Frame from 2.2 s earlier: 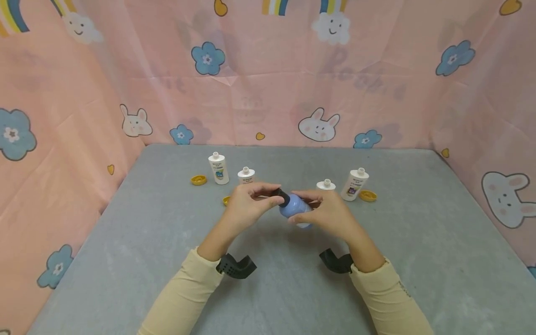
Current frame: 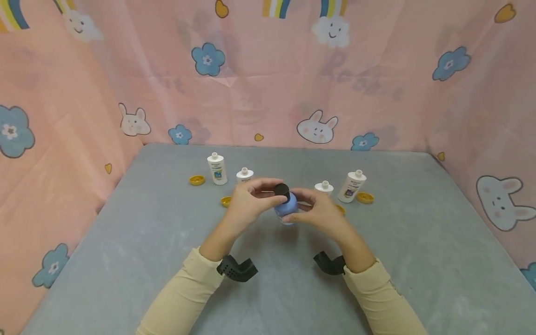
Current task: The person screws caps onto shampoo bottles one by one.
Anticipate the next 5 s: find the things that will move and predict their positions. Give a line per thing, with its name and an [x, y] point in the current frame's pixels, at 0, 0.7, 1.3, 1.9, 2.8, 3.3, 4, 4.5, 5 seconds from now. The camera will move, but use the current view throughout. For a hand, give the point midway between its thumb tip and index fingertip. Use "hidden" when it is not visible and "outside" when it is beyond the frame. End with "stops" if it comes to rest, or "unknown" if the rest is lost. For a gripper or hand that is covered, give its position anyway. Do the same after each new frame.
left hand: [291, 190] [294, 188] [293, 190] [295, 194] [262, 189] [237, 188] [236, 191] [236, 196] [238, 197]
right hand: [291, 204] [299, 196] [302, 194] [302, 194] [298, 195] [281, 192] [259, 186] [255, 187] [253, 183]

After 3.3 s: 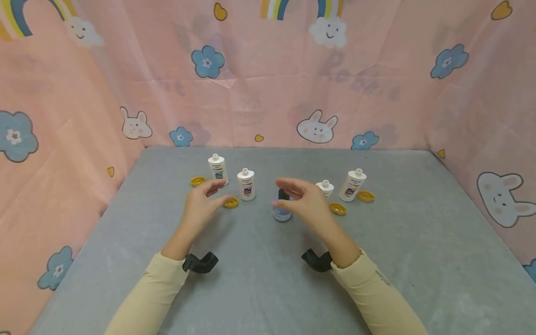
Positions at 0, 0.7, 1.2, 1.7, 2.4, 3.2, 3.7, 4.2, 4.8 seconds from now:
white shampoo bottle with purple label: [246, 185] [246, 185] [246, 185] [247, 184] [246, 184] [241, 188] [249, 192] [274, 191] [286, 199]
yellow oval cap: [230, 203] [230, 203] [230, 203] [230, 202] [230, 202] [223, 198] [224, 189] [242, 185] [259, 183]
left hand: [238, 189] [237, 192] [237, 196] [239, 198] [240, 199] [235, 196] [234, 187] [252, 185] [268, 183]
right hand: [282, 192] [260, 187] [256, 187] [254, 183] [252, 183] [247, 186] [253, 191] [275, 189] [289, 198]

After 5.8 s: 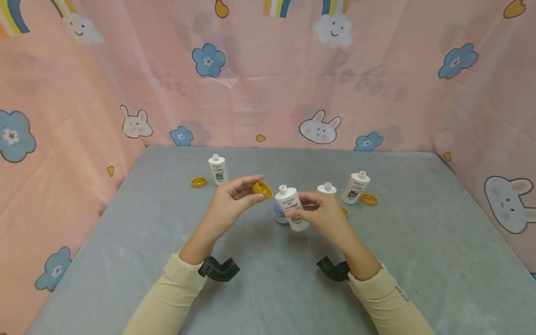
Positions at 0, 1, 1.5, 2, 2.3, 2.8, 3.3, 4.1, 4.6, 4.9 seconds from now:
yellow oval cap: [263, 190] [264, 193] [267, 197] [270, 201] stops
left hand: [271, 188] [272, 191] [275, 195] [277, 198] [279, 201] [280, 203] [274, 187] [279, 198] stops

